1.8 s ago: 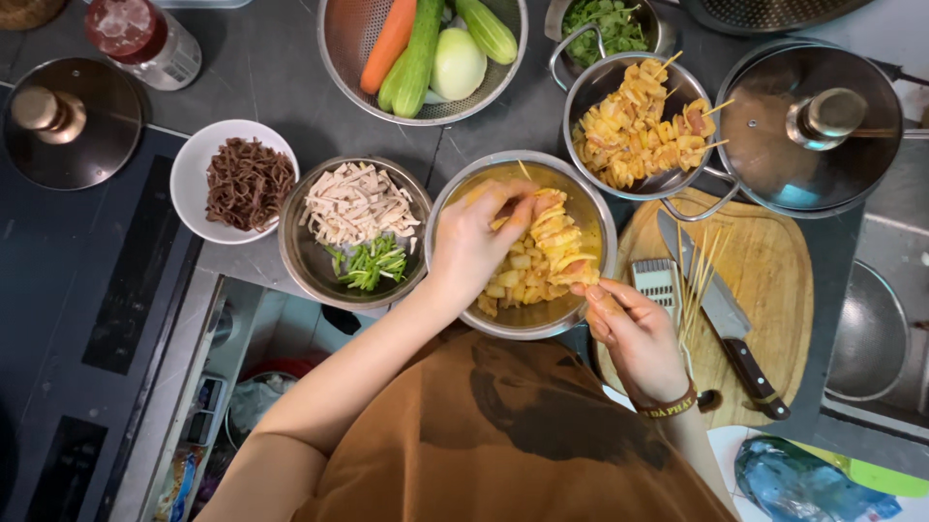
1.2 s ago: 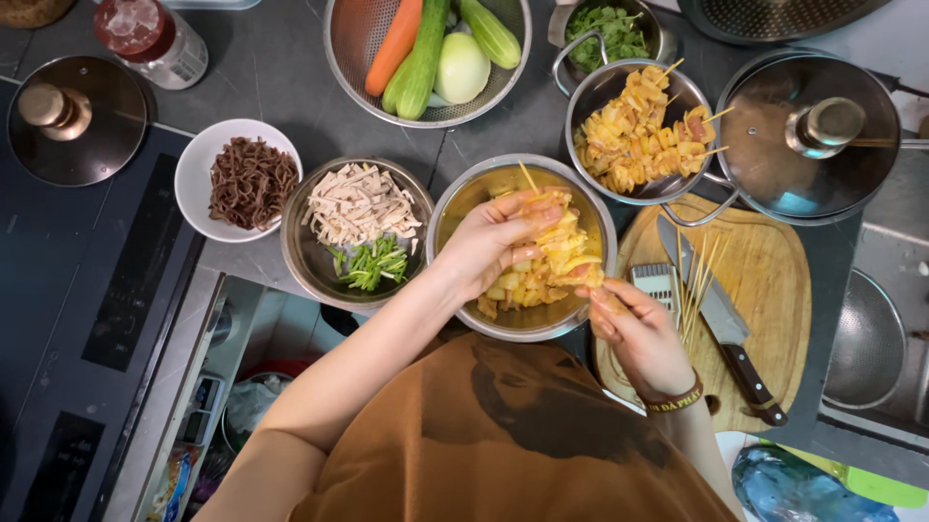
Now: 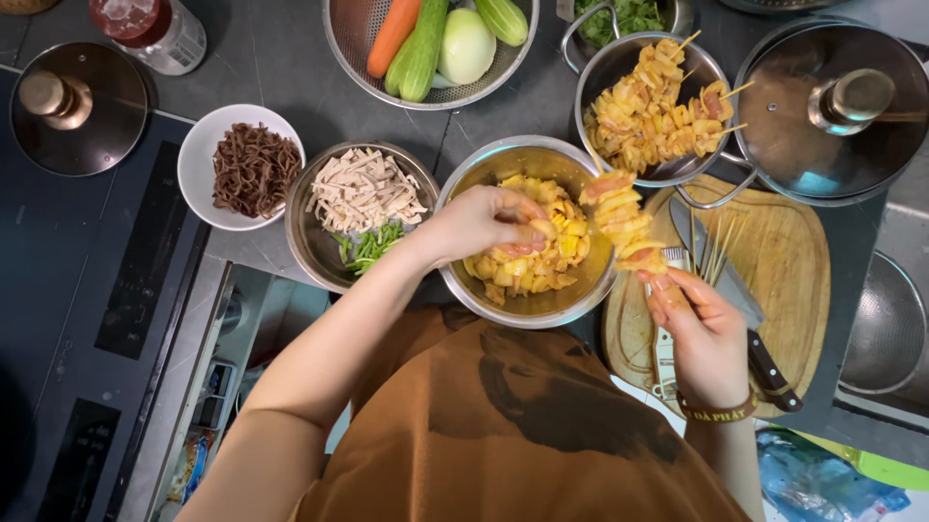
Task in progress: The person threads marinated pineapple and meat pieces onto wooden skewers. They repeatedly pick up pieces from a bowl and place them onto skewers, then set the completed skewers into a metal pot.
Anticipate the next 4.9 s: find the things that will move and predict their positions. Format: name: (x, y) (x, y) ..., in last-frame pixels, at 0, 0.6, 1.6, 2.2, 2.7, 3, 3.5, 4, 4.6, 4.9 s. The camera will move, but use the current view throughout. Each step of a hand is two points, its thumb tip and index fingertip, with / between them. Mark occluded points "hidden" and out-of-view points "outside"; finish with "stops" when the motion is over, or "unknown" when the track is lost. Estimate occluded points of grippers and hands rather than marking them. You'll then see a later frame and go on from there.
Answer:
wooden skewer loaded with meat and pineapple: (621, 220) (615, 231) (619, 239) (603, 248) (595, 246) (586, 246) (578, 238) (596, 222) (582, 214) (569, 201)
marinated meat chunk: hidden hidden (545, 226) (547, 187) (544, 176) (545, 171) (552, 163) (576, 172) (558, 163) (551, 157)
left hand: (542, 240)/(545, 225) (491, 244)/(498, 242) (546, 236)/(547, 225) (537, 193)/(551, 171) (537, 186)/(550, 157) (535, 186)/(541, 161) (539, 183)/(544, 167) (565, 187)/(566, 153) (556, 172)/(553, 149) (593, 181)/(604, 171)
right hand: (659, 285)/(652, 272) (656, 292)/(650, 279) (658, 292)/(651, 284) (653, 307)/(639, 297) (642, 305)/(626, 298) (636, 310)/(623, 297) (614, 304)/(598, 302) (635, 289)/(615, 277) (610, 275)/(613, 260) (601, 267)/(595, 251)

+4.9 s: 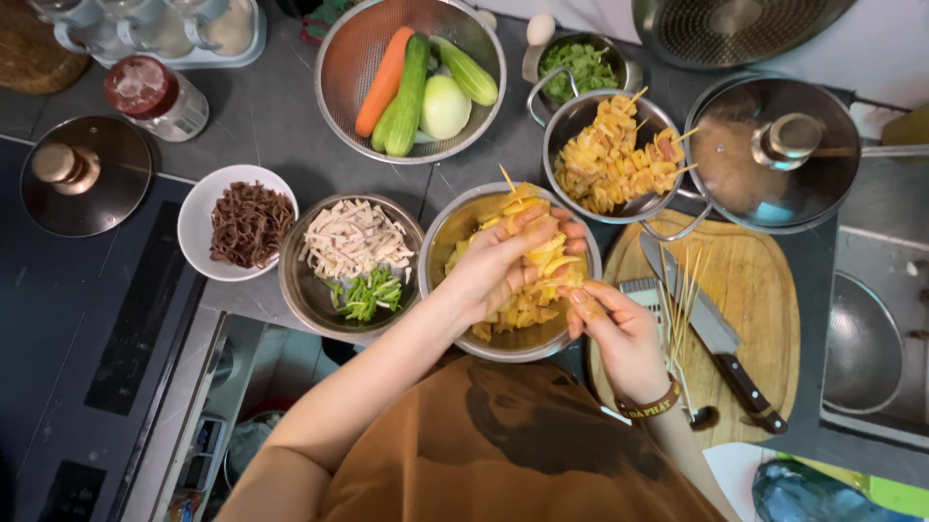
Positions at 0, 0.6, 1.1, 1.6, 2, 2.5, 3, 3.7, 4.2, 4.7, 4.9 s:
wooden skewer loaded with meat and pineapple: (540, 239) (542, 220) (548, 211) (536, 205) (538, 222) (545, 235) (548, 229) (554, 221) (551, 225) (566, 225) (565, 229)
marinated meat chunk: (521, 202) (523, 176) (530, 162) (532, 150) (529, 169) (531, 188) (530, 180) (538, 176) (537, 178) (552, 182) (549, 188)
left hand: (557, 222)/(569, 212) (555, 213)/(556, 183) (561, 188)/(565, 159) (565, 218)/(555, 172) (558, 187)/(550, 186) (555, 198)/(548, 183) (561, 198)/(571, 180) (562, 196)/(564, 180) (540, 179)/(534, 168) (542, 187)/(532, 162) (542, 200)/(530, 166)
right hand: (575, 298)/(568, 284) (574, 280)/(563, 270) (584, 268)/(562, 262) (565, 265)/(556, 255) (586, 261)/(581, 258) (602, 268)/(596, 263) (596, 268)/(591, 257) (603, 266)/(600, 256) (595, 272)/(591, 261) (615, 272)/(610, 259) (620, 274)/(615, 261)

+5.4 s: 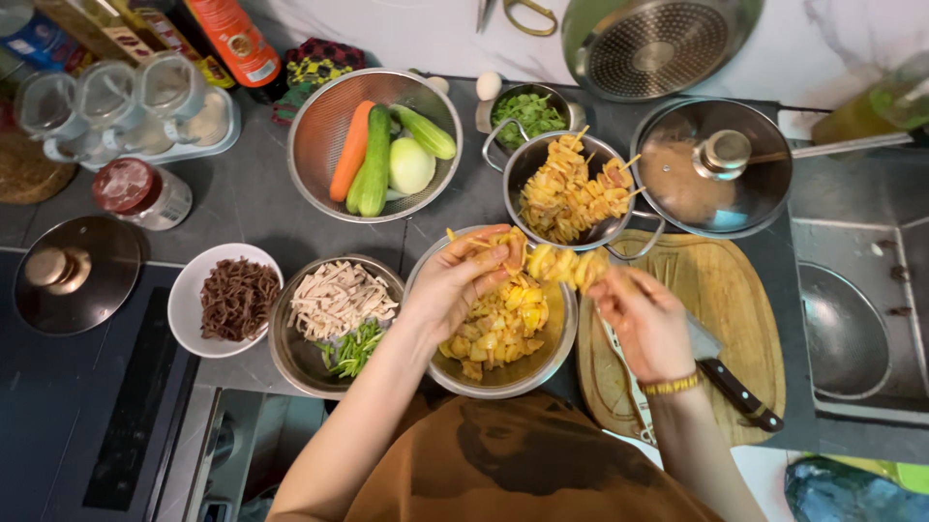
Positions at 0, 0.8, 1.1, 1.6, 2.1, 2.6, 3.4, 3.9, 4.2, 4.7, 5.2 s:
wooden skewer loaded with meat and pineapple: (540, 261) (576, 197) stops
thin wooden skewer: hidden hidden (669, 314) (668, 301) (665, 275) (569, 296) (593, 299) (596, 300) (597, 301) (602, 307) (604, 308)
left hand: (503, 253)/(502, 232) (475, 272)/(476, 252) (489, 283)/(488, 266) (457, 280)/(459, 266) (459, 238)/(451, 240) (495, 344)/(517, 319) (499, 310)/(520, 295) (499, 301)/(500, 294) (492, 324)/(525, 299) (481, 301)/(505, 284) (506, 331)/(512, 316)
right hand: (613, 270)/(605, 270) (701, 180)/(730, 218) (665, 323)/(676, 321) (673, 316)/(690, 332) (668, 327)/(673, 318) (593, 314)/(597, 302) (618, 295)/(608, 323) (620, 297)/(612, 327) (622, 296)/(613, 326) (622, 302)/(614, 331) (629, 304)/(619, 334)

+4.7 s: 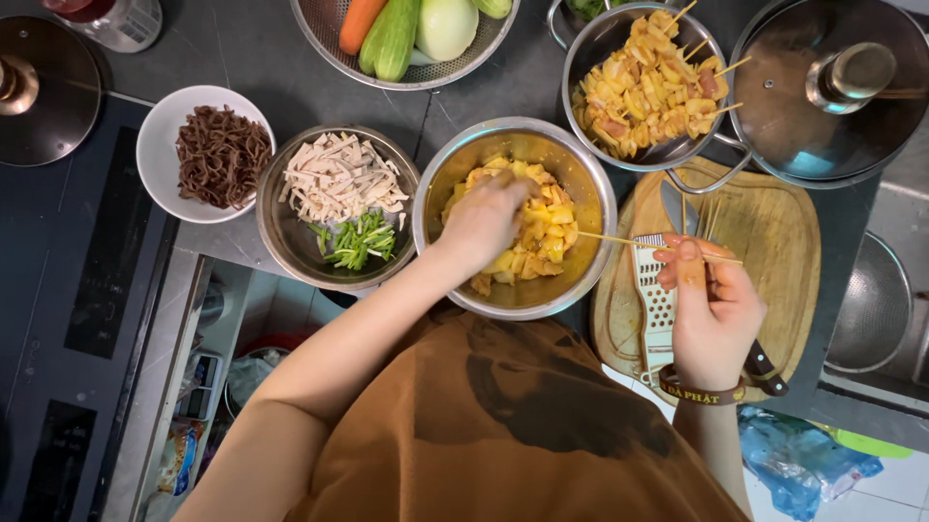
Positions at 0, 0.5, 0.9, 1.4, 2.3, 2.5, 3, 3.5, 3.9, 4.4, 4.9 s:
thin wooden skewer: (658, 248) (659, 249) (668, 248) (657, 234) (613, 233) (618, 226) (652, 224) (616, 227) (558, 214) (574, 162) (614, 216)
marinated meat slice: hidden hidden (539, 212) (534, 203) (528, 197) (549, 200) (574, 201) (581, 208) (579, 217) (614, 179) (657, 237)
left hand: (505, 212)/(537, 197) (525, 251)/(535, 235) (541, 234)/(545, 205) (540, 203)/(552, 194) (540, 203)/(541, 193) (557, 206)/(559, 189) (531, 198)/(532, 184) (539, 205)/(556, 198) (562, 223)/(573, 222) (572, 194)/(577, 181) (493, 238)/(490, 241)
right hand: (686, 247)/(664, 278) (692, 250)/(667, 282) (710, 252)/(688, 257) (702, 240)/(671, 255) (627, 244)/(614, 242) (630, 239)/(603, 247) (722, 234)/(689, 226) (645, 238)/(637, 231) (606, 223)/(594, 207) (642, 199)/(634, 202) (673, 252)/(673, 256)

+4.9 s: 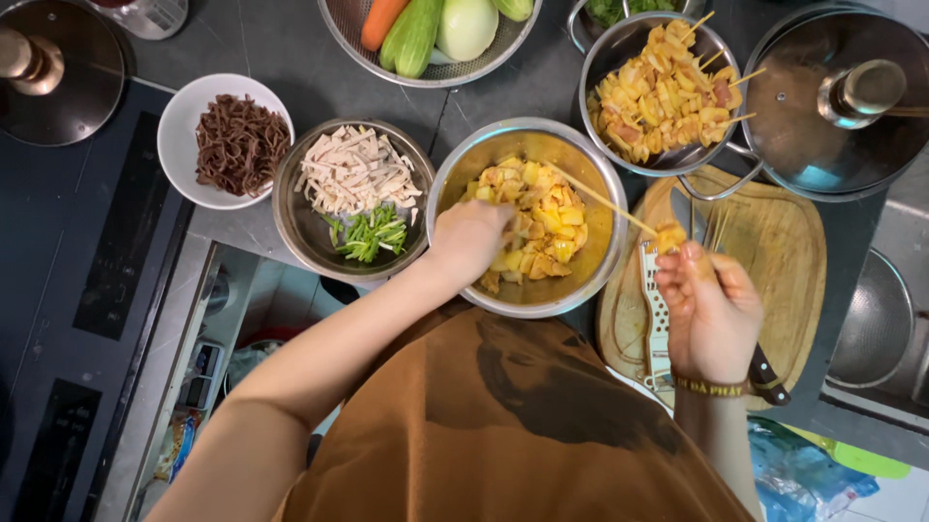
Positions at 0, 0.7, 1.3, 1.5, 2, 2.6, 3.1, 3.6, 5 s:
thin wooden skewer: (627, 216) (612, 240) (600, 245) (588, 242) (573, 223) (655, 209) (645, 234) (632, 237) (580, 182)
marinated meat slice: (669, 238) (641, 252) (624, 254) (610, 255) (587, 225) (681, 224) (685, 259) (666, 256) (601, 226)
small yellow pineapple piece: hidden hidden hidden hidden hidden hidden (557, 175) (544, 172) (533, 95)
left hand: (504, 235)/(501, 238) (497, 222)/(505, 176) (522, 202)/(524, 192) (521, 203)/(525, 194) (576, 222)/(583, 217) (565, 208)/(576, 190) (553, 167)/(553, 171) (548, 182)/(543, 165) (586, 188)/(591, 176)
right hand: (684, 253)/(684, 257) (656, 267)/(660, 263) (636, 269)/(644, 272) (624, 272)/(628, 274) (591, 242)/(591, 242) (696, 242)/(694, 250) (704, 273)/(702, 281) (679, 272)/(679, 274) (611, 243)/(592, 238)

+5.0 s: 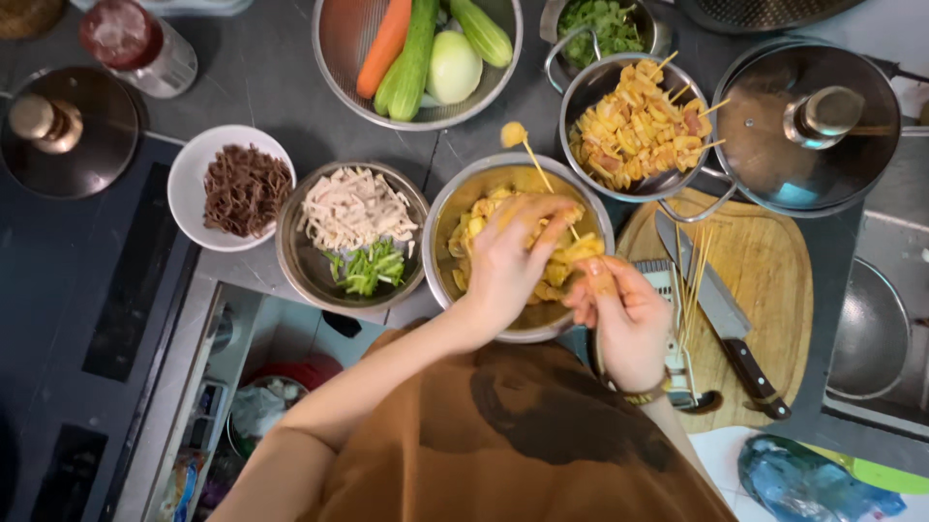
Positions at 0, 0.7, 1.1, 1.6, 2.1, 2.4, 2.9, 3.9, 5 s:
thin wooden skewer: (562, 210) (575, 236) (595, 246) (575, 243) (578, 249) (574, 250) (583, 214) (573, 257) (602, 210)
marinated meat slice: (584, 251) (601, 271) (622, 283) (606, 279) (606, 280) (598, 278) (607, 253) (606, 284) (620, 256)
small yellow pineapple piece: (512, 135) (514, 154) (481, 145) (512, 161) (520, 168) (521, 177) (595, 235) (585, 268) (613, 235)
left hand: (565, 217)/(568, 205) (507, 166)/(510, 159) (477, 157)/(480, 153) (506, 171)/(504, 163) (509, 184)/(512, 169) (511, 187)/(520, 183) (514, 212)/(524, 210) (524, 206)/(518, 194) (572, 249)/(577, 209)
right hand: (594, 266)/(577, 262) (609, 291)/(595, 283) (629, 304)/(622, 292) (611, 299)/(603, 289) (613, 302)/(606, 290) (603, 298)/(595, 286) (613, 268)/(605, 261) (607, 298)/(603, 292) (628, 270)/(610, 266)

